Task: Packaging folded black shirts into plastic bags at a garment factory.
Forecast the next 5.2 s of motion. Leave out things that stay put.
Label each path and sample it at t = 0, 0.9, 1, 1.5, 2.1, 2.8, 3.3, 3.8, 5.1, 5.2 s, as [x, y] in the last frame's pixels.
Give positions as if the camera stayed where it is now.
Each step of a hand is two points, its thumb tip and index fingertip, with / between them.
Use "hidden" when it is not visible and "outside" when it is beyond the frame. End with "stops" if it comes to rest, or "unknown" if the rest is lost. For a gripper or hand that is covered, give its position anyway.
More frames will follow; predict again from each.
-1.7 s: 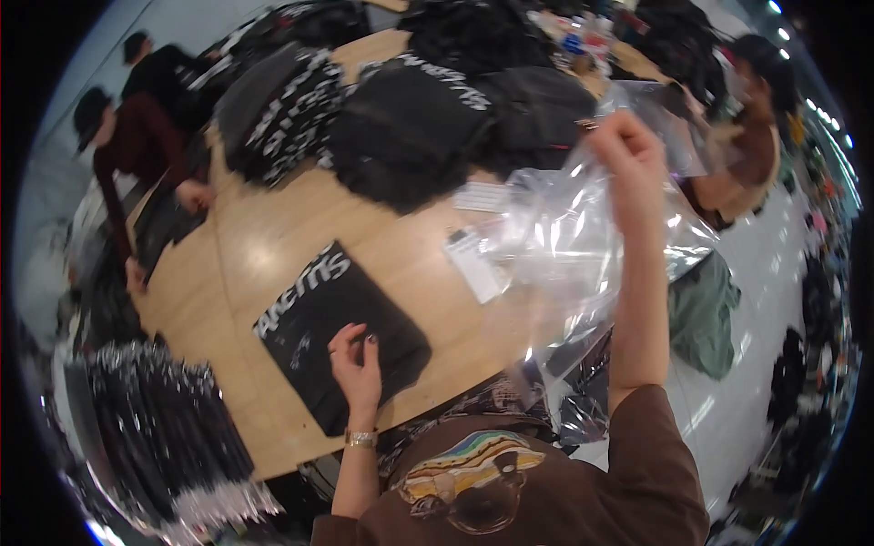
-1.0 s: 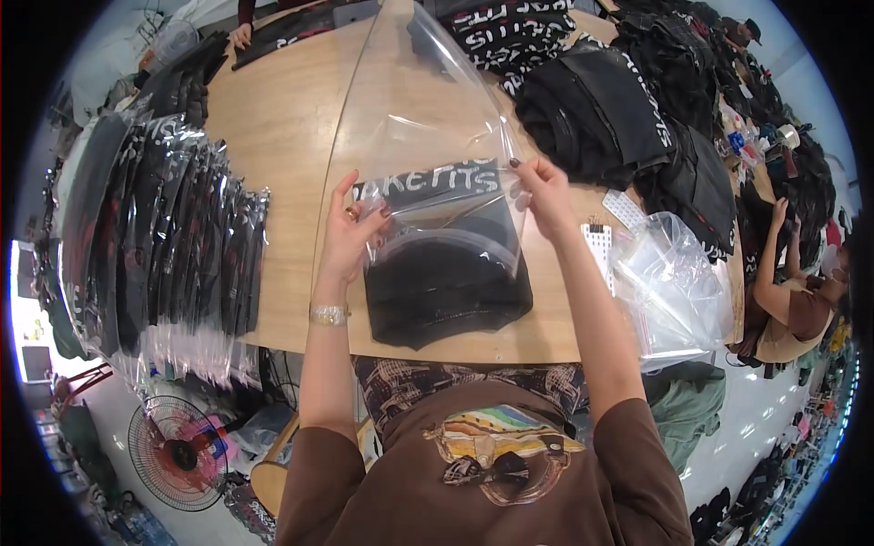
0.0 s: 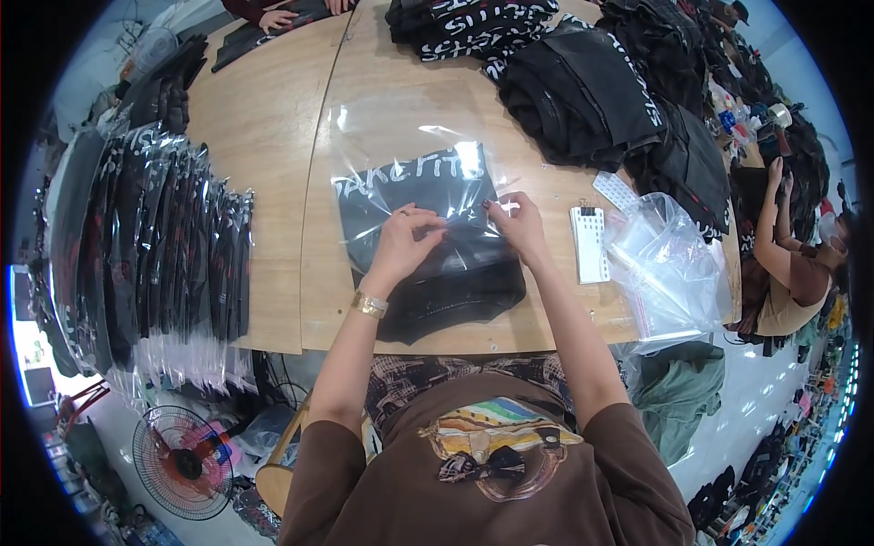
folded black printed shirt: [429, 246] [430, 252] [432, 272] stops
clear plastic bag: [417, 184] [413, 185] [412, 203] [414, 149] [424, 129] [443, 130] [447, 134] [435, 136] [471, 105] [488, 127]
left hand: [441, 234]/[439, 222] [391, 248]/[389, 222] [388, 270]/[387, 246] [395, 194]/[399, 170] [377, 176]/[373, 155] [403, 166]/[400, 122] [408, 161]/[408, 131] [388, 178]/[392, 166] [365, 200]/[361, 183] [364, 199]/[353, 181]
right hand: [486, 205]/[499, 206] [490, 214]/[498, 207] [496, 245]/[502, 235] [496, 175]/[494, 174] [504, 166]/[501, 162] [516, 177]/[522, 174] [517, 187]/[525, 185] [510, 217]/[512, 216] [406, 196]/[407, 178] [397, 215]/[396, 186]

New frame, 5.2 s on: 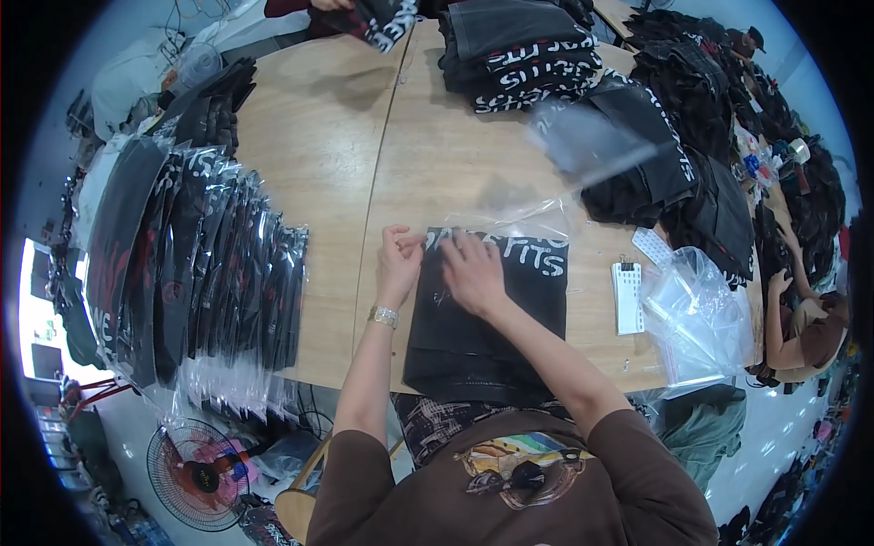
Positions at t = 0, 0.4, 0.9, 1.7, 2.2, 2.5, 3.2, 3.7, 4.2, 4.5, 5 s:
folded black printed shirt: [488, 317] [488, 317] [488, 317] [488, 317] [488, 317] [488, 317] [493, 327] [479, 280] [478, 262] [485, 253] [494, 231]
clear plastic bag: [539, 184] [495, 280] [497, 262] [489, 204] [491, 199] [489, 189] [485, 234] [464, 209] [470, 224] [476, 222] [485, 205]
left hand: [419, 246]/[409, 228] [410, 255]/[398, 238] [417, 259]/[404, 253] [417, 251]/[401, 255] [407, 271]/[407, 272] [402, 271]/[404, 276] [406, 318]/[411, 323] [402, 301]/[401, 308] [401, 314]/[401, 317] [406, 314]/[400, 312] [456, 269]/[453, 264]
right hand: [452, 265]/[452, 238] [441, 281]/[439, 248] [503, 256]/[524, 231] [499, 187]/[512, 148] [529, 188]/[526, 184] [554, 245]/[548, 243] [571, 292]/[566, 296] [563, 260]/[563, 262] [566, 273]/[567, 277] [565, 264]/[567, 261] [500, 281]/[495, 256]

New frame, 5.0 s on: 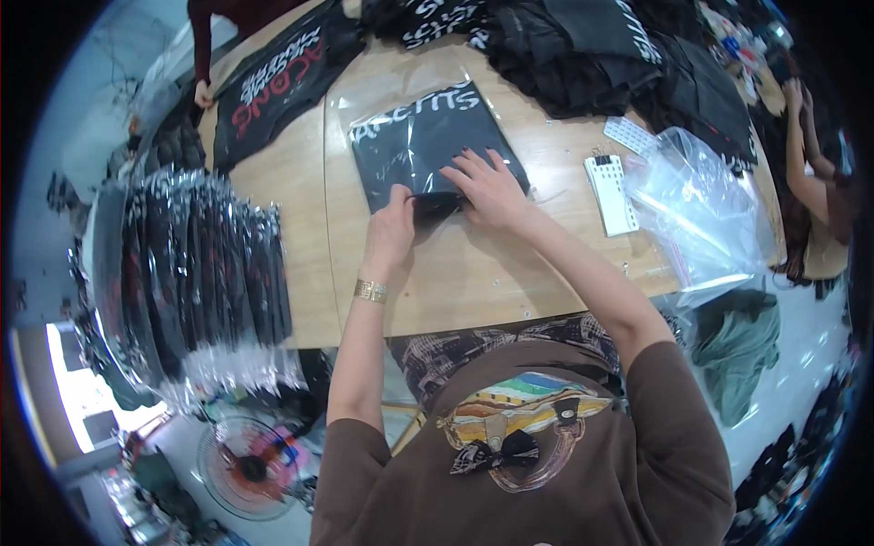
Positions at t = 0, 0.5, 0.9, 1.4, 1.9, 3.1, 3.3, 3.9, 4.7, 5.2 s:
folded black printed shirt: [434, 154] [430, 138] [425, 140] [445, 161] [440, 172] [422, 166] stops
clear plastic bag: [426, 132] [409, 116] [407, 117] [426, 139] [429, 150] [447, 182] stops
left hand: [413, 203]/[410, 199] [403, 182]/[399, 173] [395, 174]/[398, 166] [386, 227]/[379, 218] [381, 251]/[382, 253] [406, 298]/[408, 302] [415, 294]/[419, 299] [415, 294]/[429, 305] [411, 293]/[424, 303] [408, 294]/[421, 303]
right hand: [464, 204]/[452, 180] [438, 162]/[439, 153] [436, 155]/[431, 148] [508, 211]/[506, 192] [533, 184]/[532, 190] [547, 231]/[545, 215] [463, 284]/[462, 278] [430, 303]/[429, 297] [430, 302]/[426, 296] [447, 289]/[442, 282]

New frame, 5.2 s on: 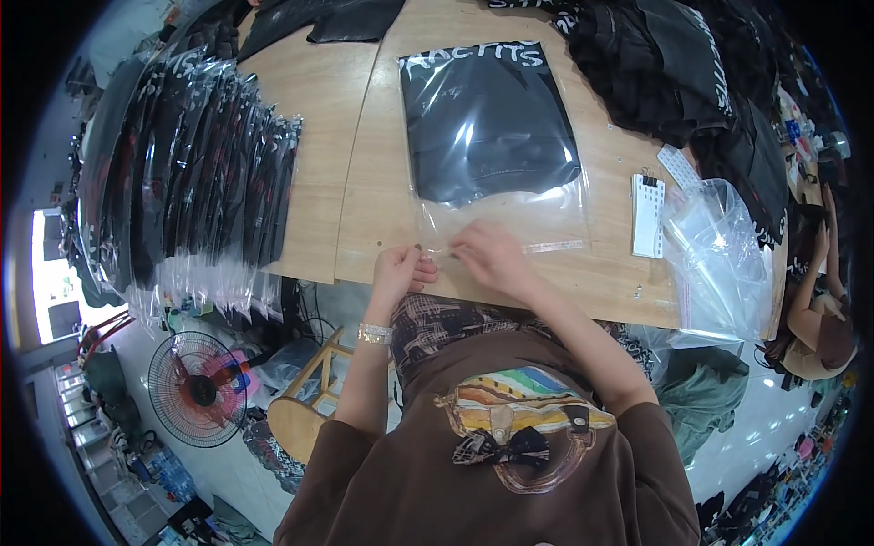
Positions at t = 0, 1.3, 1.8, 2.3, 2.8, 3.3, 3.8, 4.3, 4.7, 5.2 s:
folded black printed shirt: [489, 123] [489, 123] [489, 123] [489, 123] [489, 123] [489, 139] [487, 137] [540, 69] [519, 133] [489, 149]
clear plastic bag: [493, 150] [493, 144] [490, 153] [489, 154] [486, 152] [485, 147] [486, 143] [535, 74] [515, 136] [488, 150]
left hand: [416, 248]/[427, 261] [415, 249]/[425, 261] [391, 244]/[389, 239] [406, 237]/[411, 233] [397, 241]/[399, 235] [400, 219]/[400, 223] [407, 195]/[398, 173] [409, 187]/[390, 159] [380, 189]/[371, 172] [377, 188]/[370, 171]
right hand: [463, 254]/[461, 246] [610, 222]/[602, 216] [761, 300]/[758, 290] [590, 226]/[585, 214] [591, 227]/[589, 223] [583, 193]/[585, 200] [565, 154]/[584, 154] [550, 16]/[554, 4] [477, 228]/[488, 210] [567, 195]/[564, 212]

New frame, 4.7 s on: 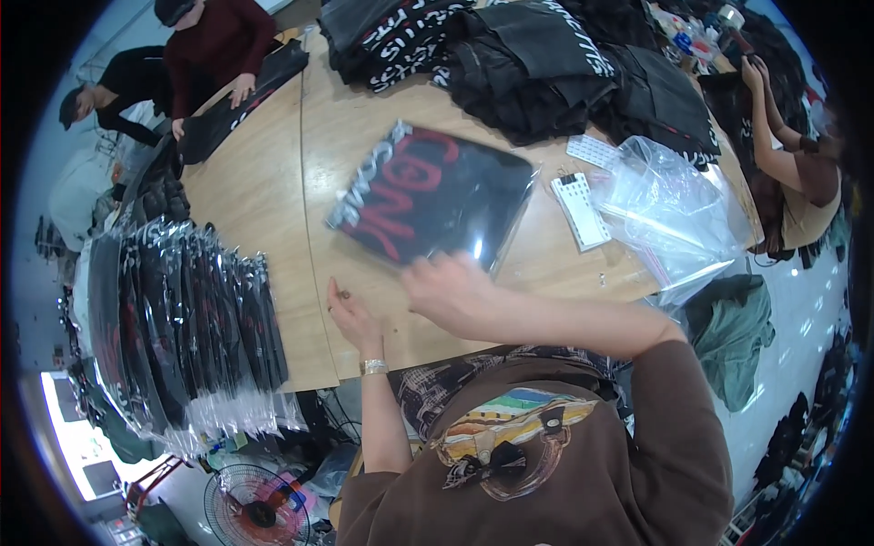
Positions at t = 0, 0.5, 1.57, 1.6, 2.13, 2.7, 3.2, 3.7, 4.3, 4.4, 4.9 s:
folded black printed shirt: [437, 198] [426, 219] [698, 341] stops
clear plastic bag: [440, 199] [426, 219] [701, 340] stops
folded black printed shirt: [539, 57] [539, 57] [539, 57] [539, 57] [539, 57] [533, 50] [544, 64] [551, 95] [425, 249] [416, 260] [420, 255]
left hand: [346, 294]/[333, 282] [343, 294]/[332, 281] [351, 288]/[339, 278] [351, 288]/[339, 278] [524, 248]/[527, 230] [500, 201]/[499, 192] [478, 145]/[473, 137] [476, 83]/[453, 82] [387, 312]/[376, 321] [396, 328]/[372, 322] [442, 337]/[422, 299]
right hand: [426, 298]/[428, 279] [497, 231]/[502, 246] [642, 450]/[638, 453] [639, 441]/[636, 445] [719, 278]/[717, 281] [561, 72]/[555, 82] [553, 92]/[551, 96] [582, 143]/[587, 135] [507, 228]/[509, 206] [501, 230]/[500, 204] [626, 277]/[631, 267]

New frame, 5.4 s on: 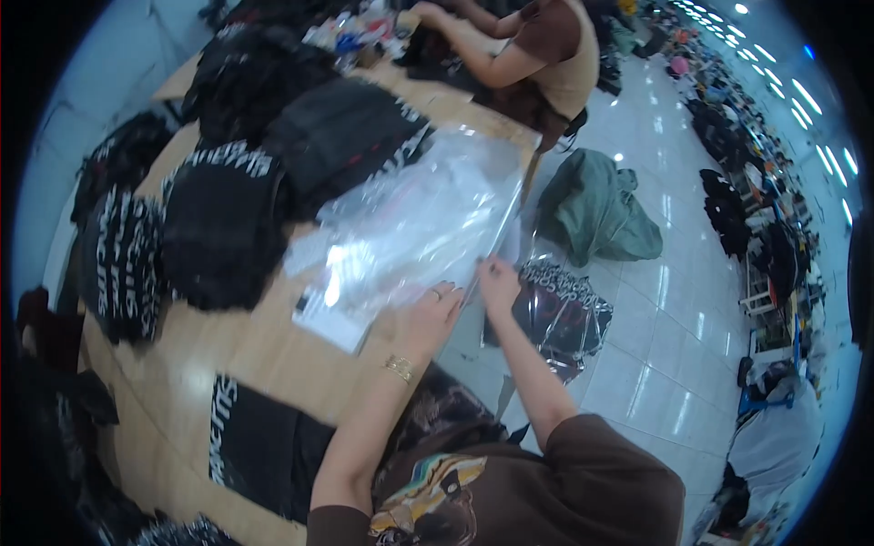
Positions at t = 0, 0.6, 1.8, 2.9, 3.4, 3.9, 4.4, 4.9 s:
clear plastic bag: [417, 232] [432, 210] [138, 440] [249, 433] [220, 408] [210, 401] [203, 431] [210, 430]
left hand: [453, 308]/[454, 297] [419, 218]/[417, 217] [162, 487]/[156, 481] [288, 460]/[254, 456] [263, 432]/[257, 430] [222, 428]/[214, 423] [206, 495]/[208, 476] [237, 474]/[233, 474]
right hand: [483, 264]/[487, 259] [472, 264]/[494, 247] [212, 411]/[206, 392] [295, 368]/[296, 367] [278, 382]/[289, 381] [252, 382]/[226, 343] [239, 397]/[220, 381] [234, 376]/[228, 370]

